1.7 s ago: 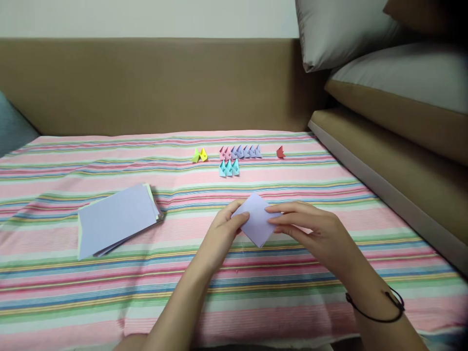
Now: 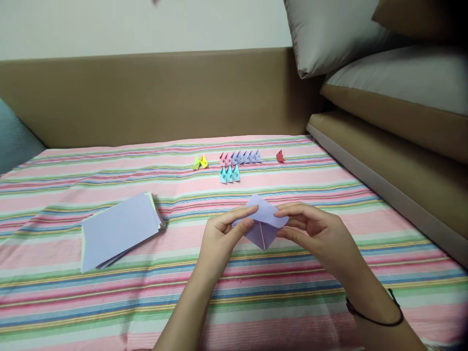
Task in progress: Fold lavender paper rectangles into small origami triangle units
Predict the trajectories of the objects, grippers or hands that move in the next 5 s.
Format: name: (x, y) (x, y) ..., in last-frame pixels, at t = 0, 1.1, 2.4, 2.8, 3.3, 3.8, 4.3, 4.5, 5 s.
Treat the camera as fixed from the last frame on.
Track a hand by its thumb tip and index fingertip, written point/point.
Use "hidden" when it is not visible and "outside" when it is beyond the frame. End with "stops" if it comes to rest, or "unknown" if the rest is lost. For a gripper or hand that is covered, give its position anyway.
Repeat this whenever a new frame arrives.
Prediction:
folded lavender paper: (263, 221) (267, 235) (271, 245) (273, 245) (272, 247) (273, 241) (272, 237) stops
left hand: (253, 218)/(256, 208) (261, 220)/(257, 231) (266, 228)/(267, 234) (267, 227)/(269, 233) (267, 229)/(270, 234) (273, 231)/(265, 222) (271, 229)/(264, 220) stops
right hand: (278, 229)/(277, 216) (270, 222)/(272, 221) (268, 223)/(266, 222) (269, 222)/(267, 223) (268, 224)/(267, 223) (274, 214)/(272, 216) stops

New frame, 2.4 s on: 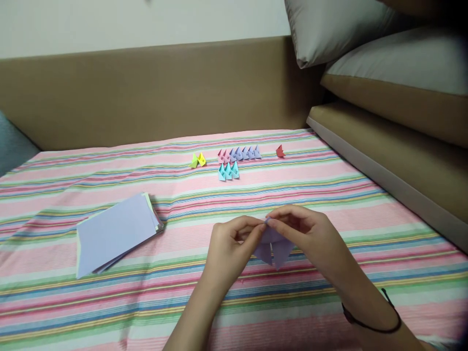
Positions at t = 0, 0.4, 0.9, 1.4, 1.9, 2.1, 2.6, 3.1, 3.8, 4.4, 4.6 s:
folded lavender paper: (273, 245) (274, 245) (274, 247) (275, 240) (274, 237) (275, 237) (275, 236) (269, 234) (272, 232) (283, 235) (283, 236)
left hand: (267, 227)/(268, 233) (268, 226)/(270, 232) (268, 228)/(272, 233) (275, 230)/(266, 221) (272, 228)/(264, 219) (273, 227)/(265, 218) (272, 227)/(264, 219) (275, 228)/(260, 221) (260, 217)/(260, 227) (263, 232)/(255, 235) (259, 232)/(257, 235)
right hand: (269, 222)/(267, 221) (270, 221)/(268, 222) (269, 223)/(268, 222) (275, 212)/(273, 214) (276, 214)/(273, 212) (276, 213)/(273, 211) (277, 213)/(274, 212) (274, 211)/(273, 211) (279, 208)/(278, 207) (282, 211)/(282, 215) (283, 211)/(283, 216)

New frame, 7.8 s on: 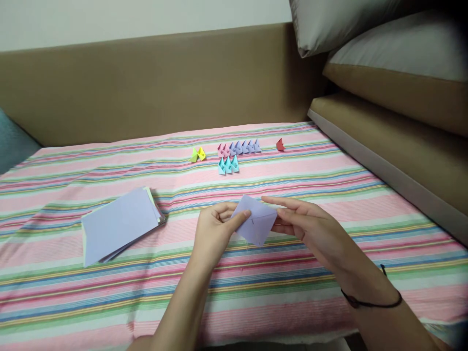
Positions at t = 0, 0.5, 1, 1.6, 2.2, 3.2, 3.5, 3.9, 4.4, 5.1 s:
folded lavender paper: (255, 219) (260, 223) (268, 217) (264, 221) (257, 224) (255, 220) (253, 224) (251, 224) (252, 222) (251, 227)
left hand: (252, 210)/(250, 212) (265, 221)/(259, 219) (265, 228)/(266, 205) (256, 222)/(257, 203) (256, 215)/(256, 205) (264, 223)/(260, 208) (260, 214)/(253, 212) (258, 212)/(242, 199) (256, 208)/(259, 210) (249, 205)/(252, 214)
right hand: (275, 205)/(262, 197) (260, 217)/(258, 208) (270, 211)/(269, 205) (277, 209)/(270, 197) (276, 224)/(261, 211) (273, 212)/(277, 217) (268, 213)/(275, 219) (265, 214)/(273, 212) (267, 213)/(264, 211) (253, 217)/(255, 232)

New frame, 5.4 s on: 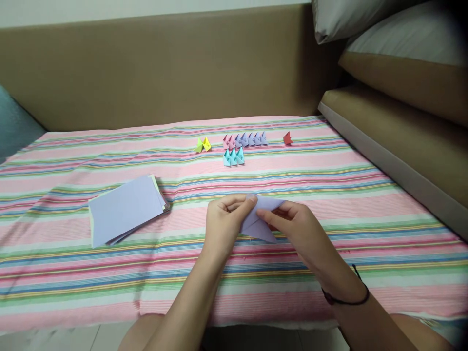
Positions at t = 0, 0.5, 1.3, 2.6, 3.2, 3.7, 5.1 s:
folded lavender paper: (258, 216) (258, 214) (258, 214) (276, 206) (271, 213) (276, 225) (273, 214)
left hand: (258, 196)/(259, 202) (258, 197)/(261, 201) (259, 197)/(260, 205) (262, 201)/(262, 208) (272, 210)/(265, 198) (258, 217)/(262, 214) (265, 206)/(265, 208)
right hand: (258, 211)/(255, 212) (266, 203)/(266, 216) (280, 192)/(273, 216) (275, 200)/(275, 198) (268, 210)/(276, 183) (273, 219)/(272, 193) (275, 211)/(275, 185)

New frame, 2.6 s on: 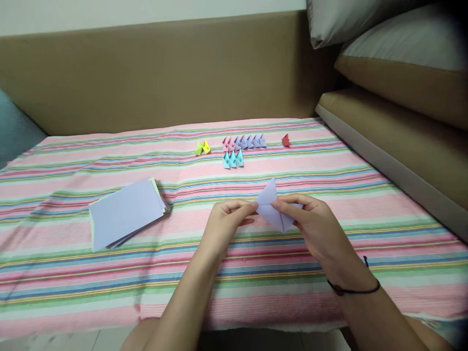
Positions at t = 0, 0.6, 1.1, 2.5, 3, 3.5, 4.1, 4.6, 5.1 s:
folded lavender paper: (275, 208) (270, 215) (275, 226) (272, 216) (271, 207) (264, 203) (256, 207) (254, 205) (257, 210)
left hand: (261, 204)/(261, 210) (271, 212)/(264, 200) (257, 219)/(261, 216) (264, 209)/(264, 210) (261, 201)/(258, 193) (260, 207)/(266, 202) (260, 202)/(256, 207) (262, 202)/(247, 184) (259, 198)/(259, 205)
right hand: (273, 202)/(274, 200) (267, 212)/(275, 185) (272, 221)/(271, 195) (274, 213)/(274, 188) (282, 206)/(276, 203) (273, 212)/(275, 209) (266, 211)/(269, 210) (269, 206)/(276, 214) (270, 207)/(278, 214)

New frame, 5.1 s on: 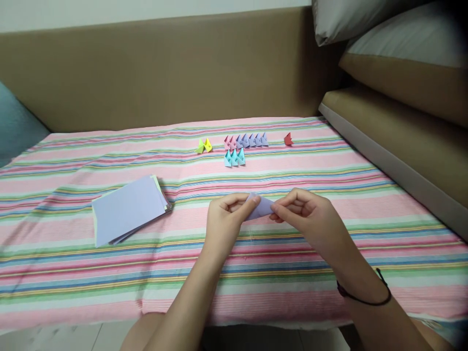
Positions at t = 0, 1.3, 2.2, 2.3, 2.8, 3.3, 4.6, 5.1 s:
folded lavender paper: (259, 208) (258, 213) (258, 212) (258, 212) (255, 208) (271, 200) (266, 217) (262, 201)
left hand: (261, 196)/(261, 203) (260, 197)/(258, 206) (261, 198)/(258, 207) (260, 197)/(258, 206) (253, 195)/(249, 209) (269, 206)/(265, 211) (260, 211)/(266, 213) (262, 203)/(252, 191)
right hand: (272, 206)/(279, 212) (261, 204)/(272, 230) (276, 196)/(286, 226) (277, 195)/(287, 225) (276, 196)/(270, 220) (277, 195)/(273, 199) (274, 213)/(265, 217) (271, 203)/(266, 199)

